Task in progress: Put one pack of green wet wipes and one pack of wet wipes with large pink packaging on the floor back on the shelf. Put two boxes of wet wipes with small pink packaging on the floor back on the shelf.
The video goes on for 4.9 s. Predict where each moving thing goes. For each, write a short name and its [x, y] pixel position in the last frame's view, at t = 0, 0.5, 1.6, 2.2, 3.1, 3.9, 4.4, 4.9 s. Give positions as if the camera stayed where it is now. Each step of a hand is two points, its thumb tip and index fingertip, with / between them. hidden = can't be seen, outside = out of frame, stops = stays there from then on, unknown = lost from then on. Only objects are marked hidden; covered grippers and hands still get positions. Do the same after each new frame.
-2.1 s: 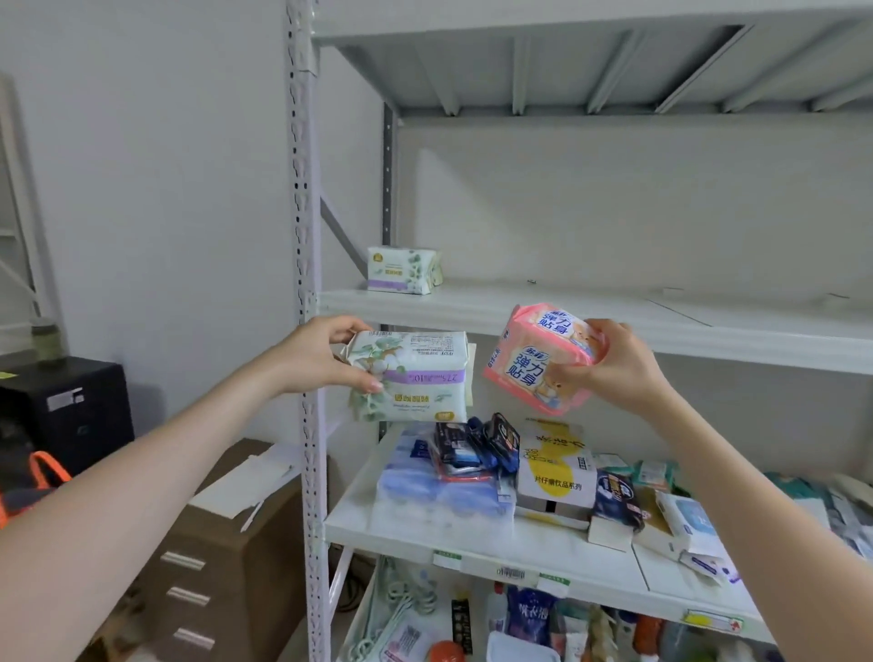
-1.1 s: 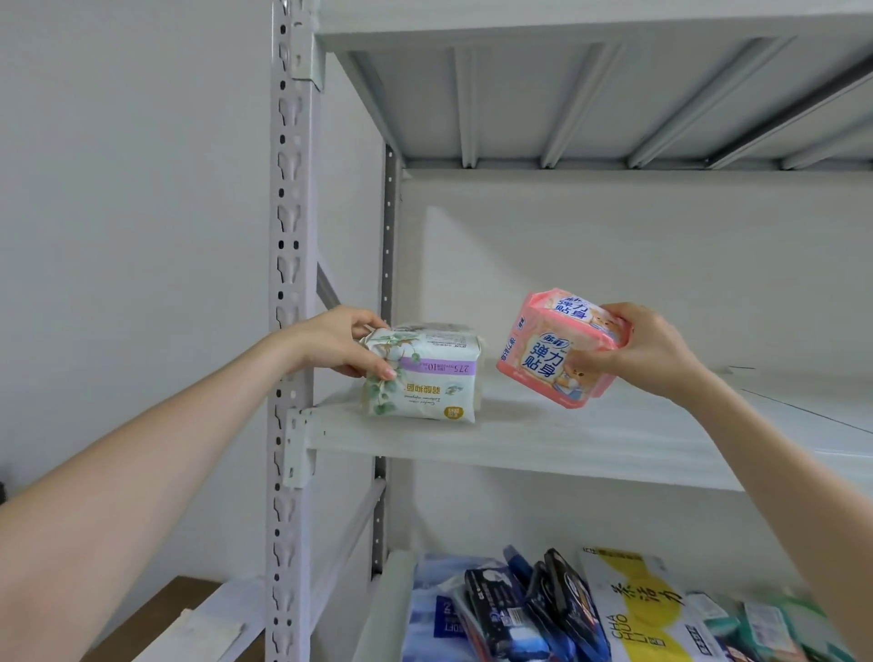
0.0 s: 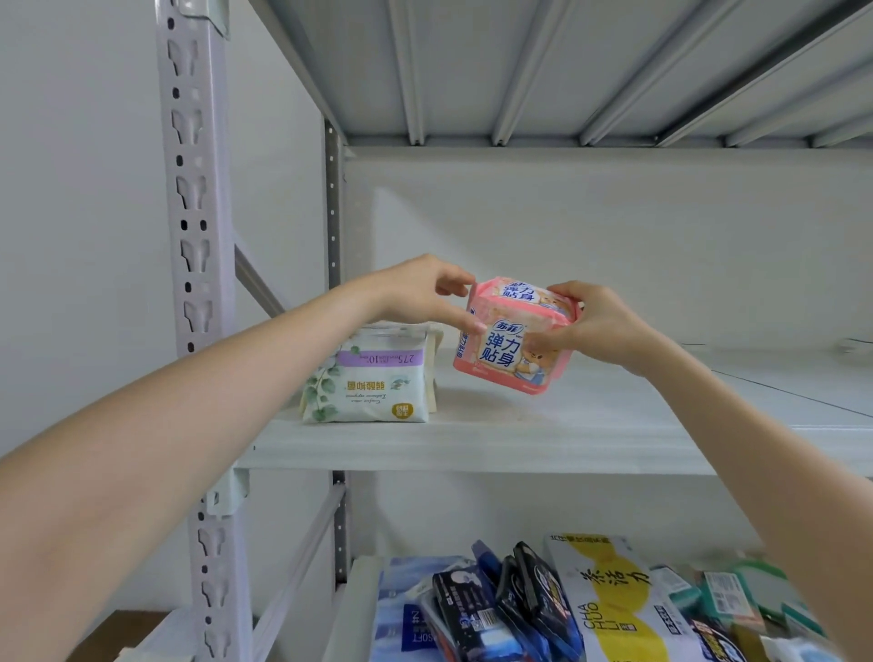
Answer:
large pink wet wipes pack: [514, 336] [496, 313] [468, 348] [474, 343] [474, 343] hidden hidden hidden
left hand: [485, 328]/[479, 283] [477, 307]/[475, 290] [451, 337]/[444, 322] [463, 292]/[455, 260] [554, 399]/[537, 327] outside outside outside
right hand: [525, 349]/[536, 303] [505, 317]/[508, 287] [476, 342]/[479, 320] [488, 317]/[495, 273] [643, 403]/[641, 332] outside outside outside

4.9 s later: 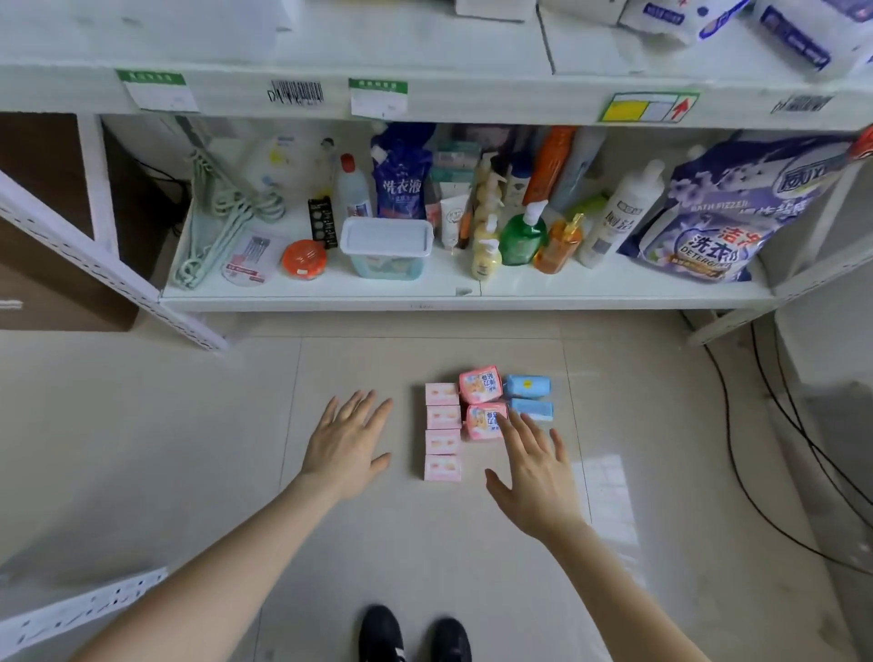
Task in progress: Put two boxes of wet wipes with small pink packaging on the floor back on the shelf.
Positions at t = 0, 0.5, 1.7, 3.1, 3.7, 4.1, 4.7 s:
small pink wet wipes box: [442, 442] [442, 442] [442, 450] [412, 390] outside hidden hidden
small pink wet wipes box: [442, 468] [442, 468] [444, 485] [488, 437] [508, 209] hidden hidden
left hand: [391, 445]/[387, 391] [418, 450]/[414, 417] [433, 465]/[425, 442] [402, 427]/[365, 392] [36, 80]/[13, 9] unknown
right hand: [487, 477]/[501, 427] [460, 483]/[469, 448] [457, 500]/[457, 475] [510, 471]/[512, 421] [578, 290]/[582, 122] unknown

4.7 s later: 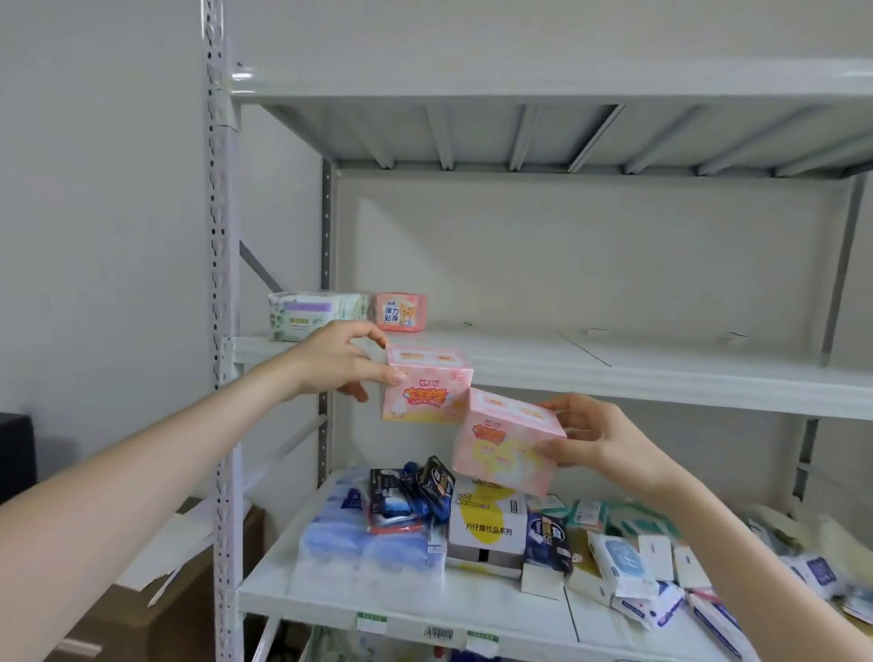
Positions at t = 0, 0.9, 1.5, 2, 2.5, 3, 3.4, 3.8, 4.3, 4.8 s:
small pink wet wipes box: [427, 386] [443, 293] [451, 295] [445, 314] [440, 317] [445, 305] [445, 305] [445, 305] hidden hidden
small pink wet wipes box: [509, 441] [483, 320] [468, 315] [469, 327] [461, 329] [451, 327] [446, 327] stops
left hand: [407, 385]/[392, 357] [427, 285]/[425, 275] [440, 291]/[438, 285] [435, 307]/[436, 301] [432, 312]/[436, 308] [433, 314]/[433, 315] [427, 313]/[430, 312] [427, 313]/[433, 297] [440, 306]/[434, 284] [432, 345]/[428, 322]
right hand: [538, 449]/[534, 411] [496, 319]/[497, 306] [478, 309]/[479, 301] [479, 322]/[480, 316] [471, 324]/[473, 311] [459, 321]/[463, 313] [455, 320]/[458, 314] [455, 319]/[463, 311] [469, 311]/[482, 289] [481, 346]/[495, 322]

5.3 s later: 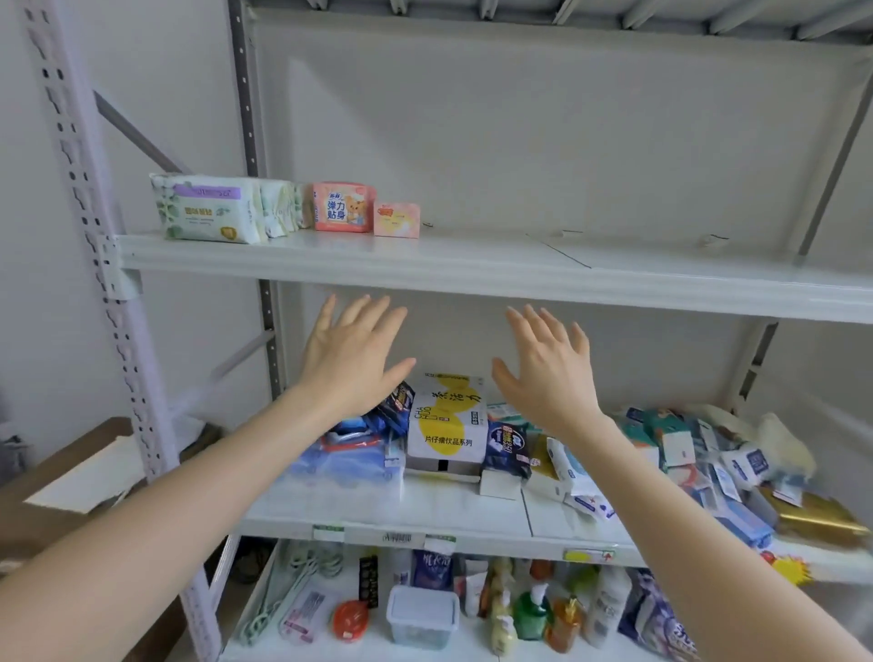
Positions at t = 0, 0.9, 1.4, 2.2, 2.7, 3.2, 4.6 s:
left hand: [416, 352]/[404, 299] outside outside outside outside outside outside
right hand: [495, 352]/[512, 303] outside outside outside outside outside outside

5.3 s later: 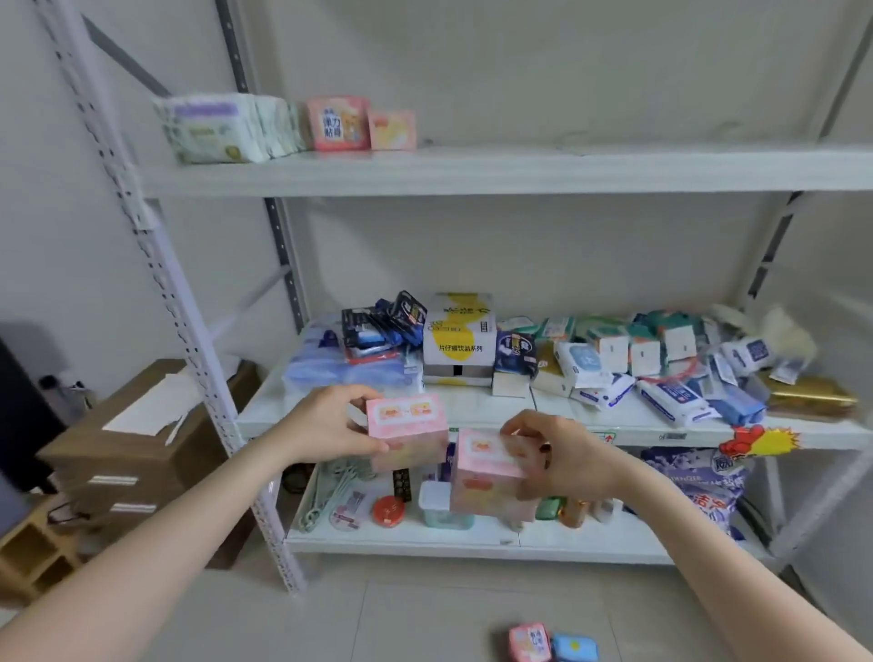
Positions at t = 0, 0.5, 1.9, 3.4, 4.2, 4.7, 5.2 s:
small pink wet wipes box: [406, 431] [351, 310] [367, 99] [357, 94] [357, 94] hidden hidden
small pink wet wipes box: [494, 472] [480, 342] [418, 127] [397, 140] [384, 137] stops
left hand: [386, 451]/[387, 404] [326, 328]/[329, 283] [354, 103]/[358, 93] [357, 146]/[381, 138] [356, 154]/[378, 140] [364, 144]/[362, 137] [347, 198]/[339, 156]
right hand: [517, 486]/[501, 430] [504, 351]/[485, 291] [431, 127]/[424, 101] [404, 134]/[416, 113] [392, 136]/[398, 126] [407, 129]/[425, 102] [429, 203]/[438, 164]

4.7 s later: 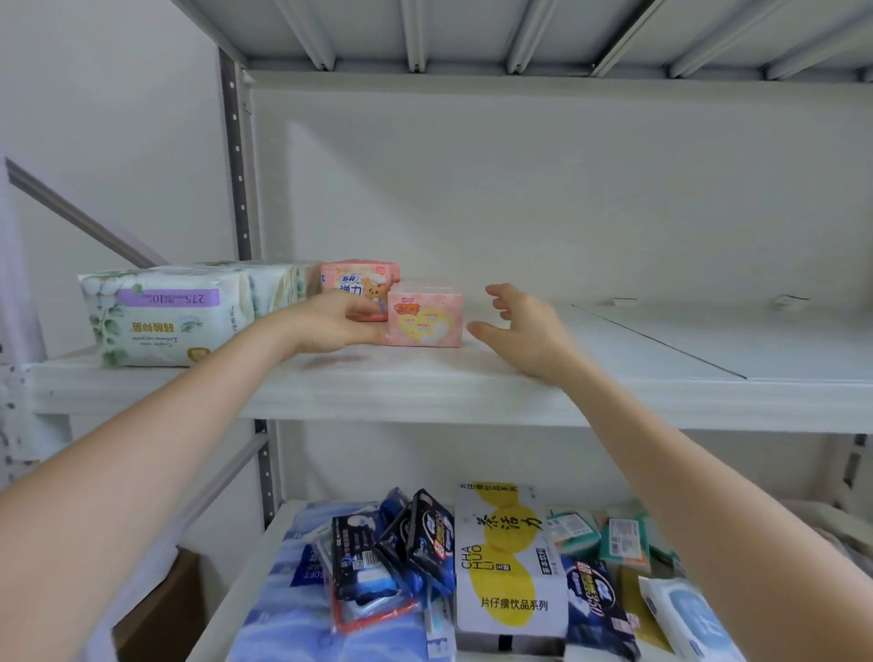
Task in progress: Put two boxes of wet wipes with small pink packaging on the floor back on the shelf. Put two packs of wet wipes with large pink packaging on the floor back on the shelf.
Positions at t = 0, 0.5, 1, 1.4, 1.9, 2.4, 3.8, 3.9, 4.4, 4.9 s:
left hand: [408, 344]/[401, 326] [386, 457]/[375, 376] outside outside outside outside outside outside outside outside
right hand: [469, 320]/[489, 284] [531, 467]/[541, 396] outside outside outside outside outside outside outside outside

